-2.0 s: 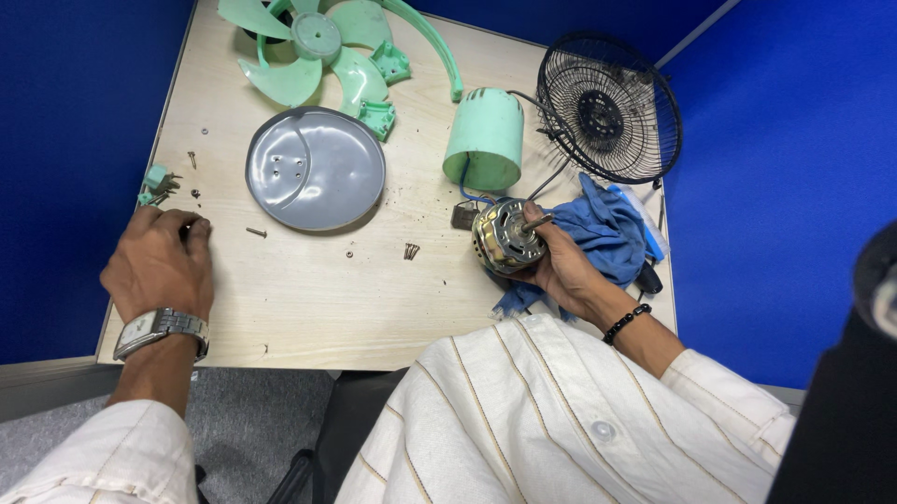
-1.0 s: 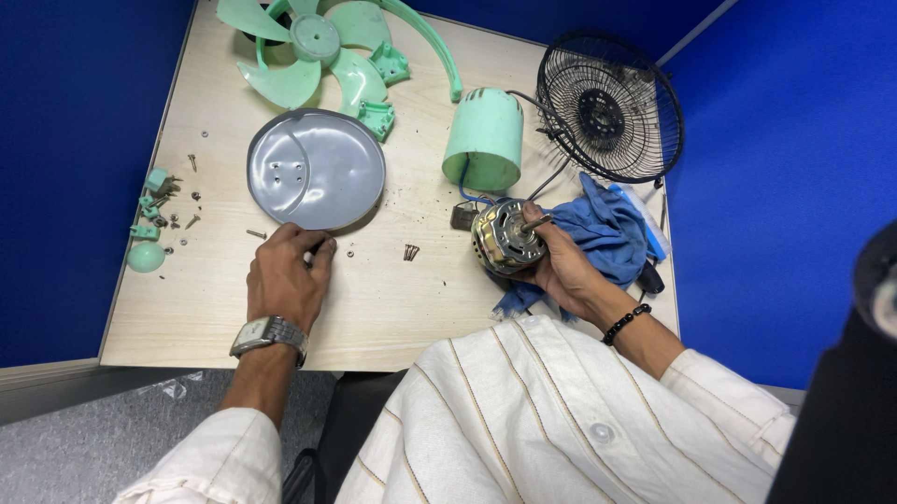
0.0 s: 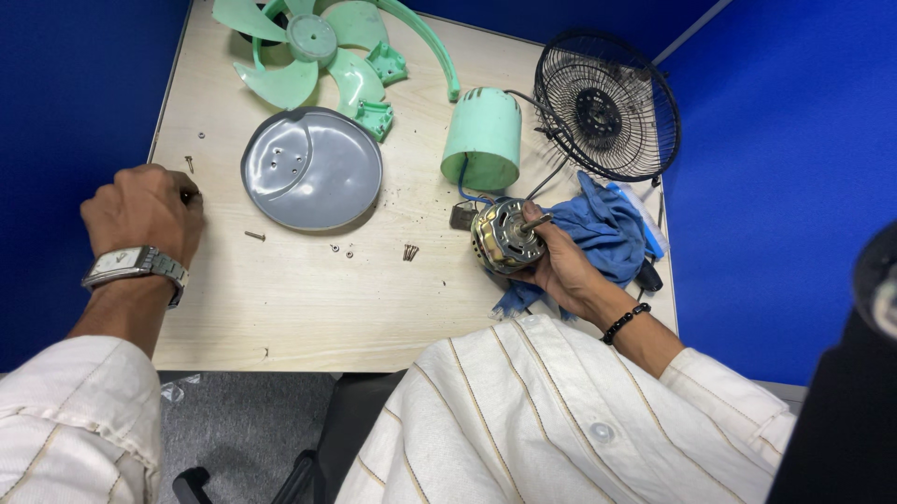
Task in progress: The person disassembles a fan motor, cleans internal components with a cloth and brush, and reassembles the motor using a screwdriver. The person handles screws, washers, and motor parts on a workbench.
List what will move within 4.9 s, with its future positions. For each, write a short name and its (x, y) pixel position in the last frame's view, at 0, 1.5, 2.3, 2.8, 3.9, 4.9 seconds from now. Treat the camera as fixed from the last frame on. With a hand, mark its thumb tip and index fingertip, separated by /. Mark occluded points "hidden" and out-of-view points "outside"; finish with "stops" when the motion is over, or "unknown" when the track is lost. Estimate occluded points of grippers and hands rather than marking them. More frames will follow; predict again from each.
left hand: (192, 203)/(176, 196) (168, 259)/(157, 252) (356, 288)/(347, 284) (367, 293)/(347, 283) (458, 217)/(461, 216) (471, 221)/(474, 222)

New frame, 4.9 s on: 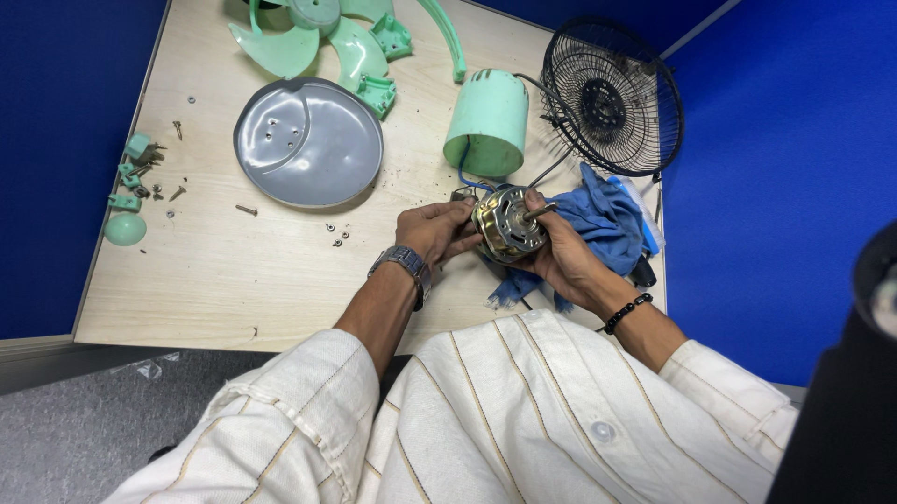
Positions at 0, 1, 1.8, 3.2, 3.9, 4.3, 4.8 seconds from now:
black-handled screwdriver: (643, 273) (643, 273) (643, 273) (643, 273) (647, 265) (707, 214) (595, 112)
left hand: (469, 208)/(471, 209) (467, 205)/(471, 220) (473, 209)/(476, 209) (509, 221)/(485, 190) (514, 219)/(479, 197) stops
right hand: (535, 195)/(503, 208) (534, 198)/(506, 207) (538, 195)/(504, 209) (548, 198)/(521, 202) (630, 272)/(652, 240) (722, 214)/(741, 204) (606, 122)/(611, 98)

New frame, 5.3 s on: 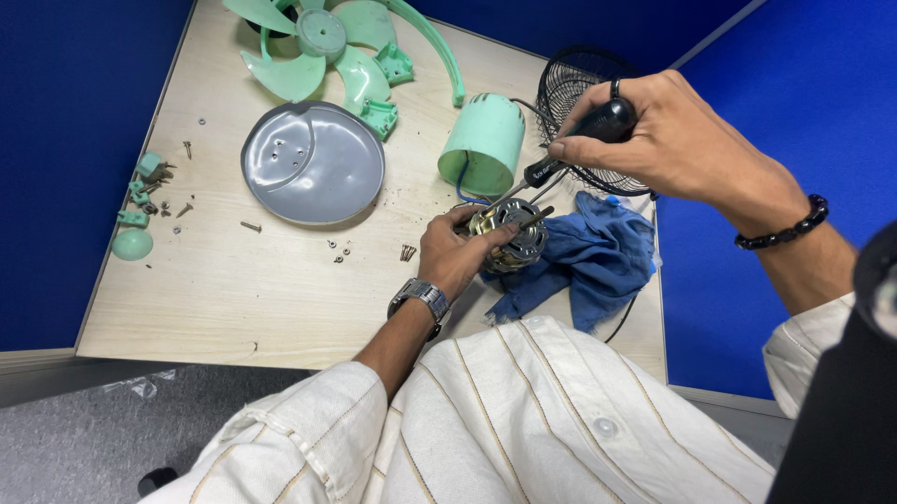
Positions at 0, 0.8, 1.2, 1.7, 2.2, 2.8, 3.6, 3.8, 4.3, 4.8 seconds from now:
right hand: (560, 149)/(567, 142) (564, 155)/(566, 149) (567, 152)/(573, 146) (566, 151)/(576, 149) (582, 141)/(590, 139) (587, 136)/(595, 142) (572, 148)/(585, 155) stops

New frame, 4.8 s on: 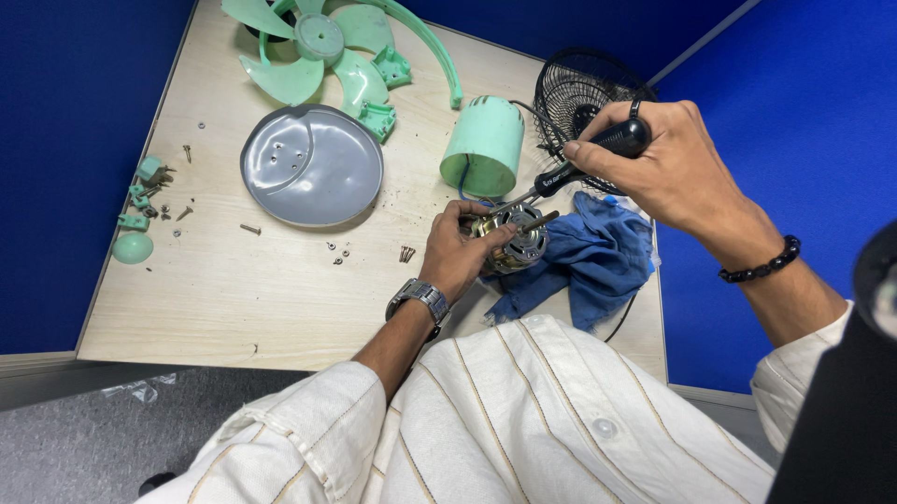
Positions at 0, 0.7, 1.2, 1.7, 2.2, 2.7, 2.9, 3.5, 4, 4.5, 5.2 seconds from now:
black-handled screwdriver: (569, 171) (555, 184) (556, 179) (561, 178) (555, 182) (554, 182) (551, 187) (556, 191) stops
left hand: (514, 229)/(485, 212) (516, 229)/(479, 208) (518, 226)/(476, 208) (518, 233)/(479, 217) (519, 227)/(477, 224) (513, 234)/(475, 235) (513, 237)/(474, 238) (518, 239)/(478, 235) stops
right hand: (569, 151)/(584, 158) (557, 197)/(565, 158) (561, 188)/(605, 158) (564, 198)/(579, 162) (563, 201)/(564, 168) (561, 198)/(569, 164) (545, 198)/(575, 170) (563, 204)/(586, 179) (567, 203)/(594, 180) (559, 202)/(587, 177) (555, 206)/(579, 179)

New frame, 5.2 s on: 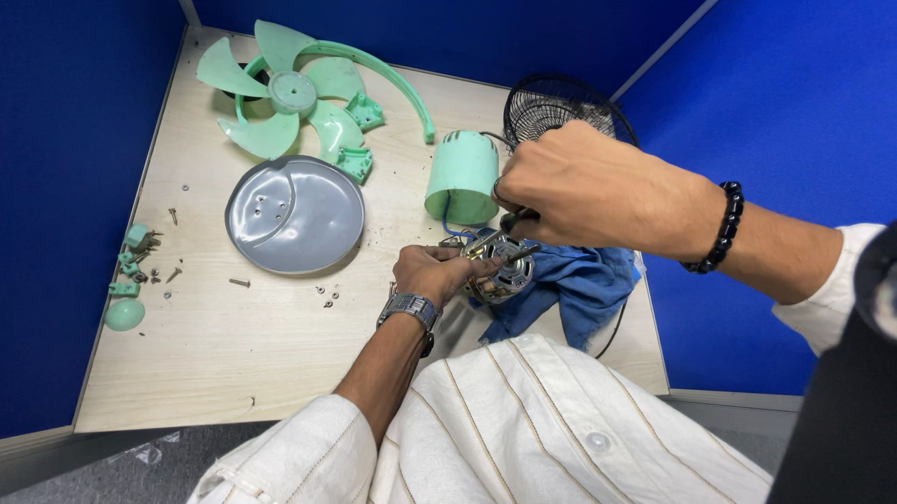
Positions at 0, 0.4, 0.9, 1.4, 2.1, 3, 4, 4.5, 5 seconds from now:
right hand: (516, 232)/(535, 205) (532, 229)/(529, 204) (522, 234)/(549, 209) (534, 220)/(557, 200) (527, 227)/(540, 203) (512, 243)/(535, 225) (512, 235)/(530, 200) (504, 240)/(526, 207) (520, 228)/(540, 192)

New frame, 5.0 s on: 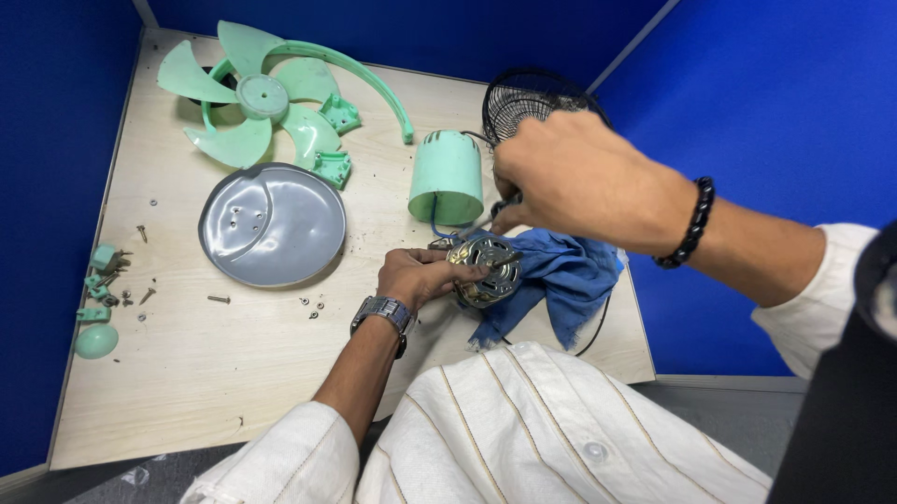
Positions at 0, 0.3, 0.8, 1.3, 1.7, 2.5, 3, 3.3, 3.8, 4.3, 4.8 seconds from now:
metal fan motor: (485, 270) (484, 271) (480, 268) (481, 268) (470, 274) (480, 270) (478, 271) (462, 264) (457, 261) stops
black-handled screwdriver: (502, 209) (509, 152) (515, 219) (523, 258) (511, 266) (518, 270) (515, 269) (502, 264) stops
long metal bolt: (219, 298) (219, 298) (219, 298) (219, 298) (224, 300) (233, 302) (213, 310) (243, 308) (226, 308) (208, 308) (190, 308)
left hand: (477, 272)/(452, 265) (475, 274)/(451, 265) (472, 266)/(441, 262) (383, 265)/(365, 253) (274, 301)/(248, 282) (216, 307)/(211, 295) (218, 324)/(201, 319) (253, 317)/(245, 295) (278, 320)/(274, 310) (180, 288)/(171, 270) (375, 308)/(362, 298)
right hand: (502, 230)/(520, 192) (503, 172)/(536, 185) (501, 247)/(509, 243) (498, 270)/(498, 277) (485, 277)/(482, 279) (498, 271)/(484, 278) (499, 271)/(483, 273) (479, 265)/(464, 268) (475, 263)/(462, 267) stops

